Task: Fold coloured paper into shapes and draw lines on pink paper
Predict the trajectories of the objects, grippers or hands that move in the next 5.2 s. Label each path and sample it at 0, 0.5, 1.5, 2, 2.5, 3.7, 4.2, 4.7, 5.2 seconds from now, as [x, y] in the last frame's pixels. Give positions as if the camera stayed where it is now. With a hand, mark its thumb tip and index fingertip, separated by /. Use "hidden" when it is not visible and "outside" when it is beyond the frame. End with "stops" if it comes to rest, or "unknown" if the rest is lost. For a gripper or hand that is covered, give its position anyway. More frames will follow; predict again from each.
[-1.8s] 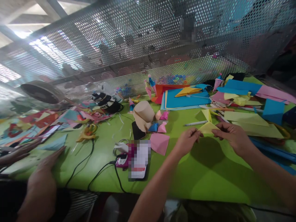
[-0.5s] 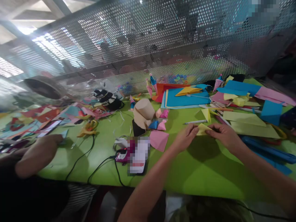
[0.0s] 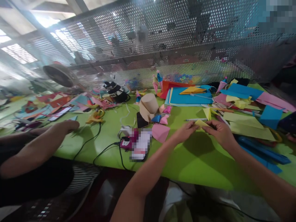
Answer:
folded yellow paper triangle: [201, 124] [199, 122] [195, 118] [197, 119] [195, 117] [202, 124] [198, 129] [200, 129] [188, 117]
left hand: [200, 126]/[198, 128] [199, 123]/[195, 127] [194, 121]/[194, 126] [195, 121]/[194, 127] [195, 120]/[194, 125] [199, 124]/[199, 127] [198, 124]/[198, 126] [198, 124]/[198, 129] [187, 116]/[186, 119]
right hand: [202, 127]/[202, 126] [207, 123]/[207, 128] unknown

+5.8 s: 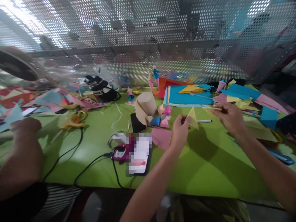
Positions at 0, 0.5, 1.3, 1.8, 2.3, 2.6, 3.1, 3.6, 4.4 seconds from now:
folded yellow paper triangle: [192, 117] [195, 117] [193, 116] [194, 118] [193, 117] [195, 118] [199, 122] [200, 124] [202, 121]
folded yellow paper triangle: [210, 110] [204, 120] [206, 124] [208, 119] [211, 119] [210, 123] [203, 124] [202, 126] [203, 122]
left hand: [190, 117]/[190, 120] [194, 119]/[194, 119] [196, 120]/[193, 121] [193, 122]/[194, 116] [191, 121]/[189, 116] [193, 120]/[190, 121] [202, 125]/[200, 123] [198, 122]/[202, 121] [201, 120]/[201, 121]
right hand: [212, 110]/[213, 109] [207, 120]/[207, 118] [209, 121]/[207, 119] [212, 118]/[210, 115] [213, 116]/[212, 111] [211, 121]/[212, 119] [204, 125]/[201, 119] [204, 125]/[202, 119] [212, 117]/[211, 116]

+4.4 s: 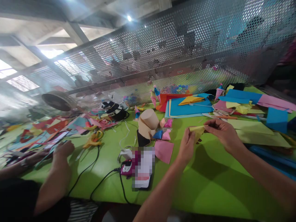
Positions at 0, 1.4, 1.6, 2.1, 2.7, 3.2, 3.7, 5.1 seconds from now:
left hand: [195, 131]/[197, 131] [193, 132]/[196, 128] [197, 133]/[195, 131] [192, 128]/[191, 135] [194, 129]/[194, 135] [197, 132]/[195, 137] stops
right hand: [204, 127]/[205, 125] [200, 132]/[201, 139] [201, 130]/[204, 138] [204, 126]/[201, 123] [203, 130]/[203, 126] [202, 129]/[203, 135] [202, 127]/[204, 134] [202, 127]/[203, 131]

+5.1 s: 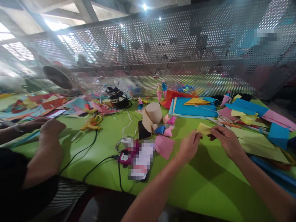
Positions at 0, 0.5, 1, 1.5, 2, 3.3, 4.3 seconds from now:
folded yellow paper triangle: [204, 129] [202, 131] [202, 129] [202, 128] [201, 127] [211, 128] [202, 132]
folded yellow paper triangle: [205, 129] [203, 131] [203, 130] [202, 128] [202, 127] [213, 129] [203, 133]
left hand: [200, 133]/[200, 140] [199, 135]/[201, 139] [183, 145]/[187, 146] [169, 151]/[180, 142] [200, 133]/[201, 136] [194, 129]/[195, 135] [199, 132]/[196, 138]
right hand: [210, 129]/[209, 133] [209, 131]/[207, 133] [165, 169]/[161, 164] [151, 174]/[150, 175] [210, 130]/[211, 123] [213, 131]/[219, 139] [210, 134]/[212, 141]

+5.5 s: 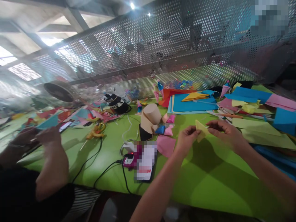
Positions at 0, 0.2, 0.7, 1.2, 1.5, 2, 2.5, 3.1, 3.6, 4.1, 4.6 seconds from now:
folded yellow paper triangle: [200, 129] [202, 130] [201, 132] [202, 134] [201, 134] [202, 132] [186, 121] [194, 125] [198, 128] [195, 127] [198, 128]
folded yellow paper triangle: [202, 133] [204, 134] [205, 138] [206, 139] [206, 140] [210, 138] [208, 150] stops
pink hot glue gun: hidden hidden hidden hidden hidden hidden outside outside outside [270, 136] [221, 135]
left hand: [203, 131]/[202, 130] [204, 131]/[201, 129] [201, 129]/[200, 130] [198, 128]/[197, 130] [198, 127]/[197, 130] [200, 128]/[201, 128] [183, 121]/[179, 119] [192, 125]/[185, 120] [195, 127]/[191, 127] [191, 126]/[191, 126] [194, 127]/[192, 128]
right hand: [208, 129]/[207, 127] [207, 130]/[208, 130] [207, 131]/[208, 131] [207, 131]/[208, 132] [206, 131]/[207, 132] [209, 128]/[208, 128] [206, 140]/[205, 138] outside unknown

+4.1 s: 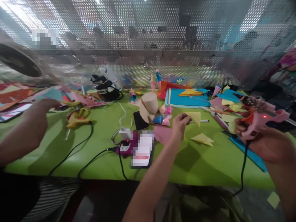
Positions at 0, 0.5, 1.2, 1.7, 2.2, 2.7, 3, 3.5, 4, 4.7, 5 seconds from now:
folded yellow paper triangle: [195, 118] [197, 119] [199, 122] stops
pink hot glue gun: [261, 120] [222, 122] [218, 124] [217, 124] [217, 123] [217, 123] [217, 123] [218, 123] stops
left hand: [192, 117]/[191, 117] [193, 118]/[190, 119] [197, 120]/[193, 121] stops
right hand: [252, 124]/[241, 124] [220, 126]/[212, 129] [214, 132]/[209, 134] [214, 132]/[211, 138] [213, 131]/[212, 138] [213, 132]/[210, 136] [212, 131]/[210, 137] [213, 131]/[210, 137] [213, 131]/[211, 137] [214, 130]/[211, 136] [215, 130]/[212, 136]

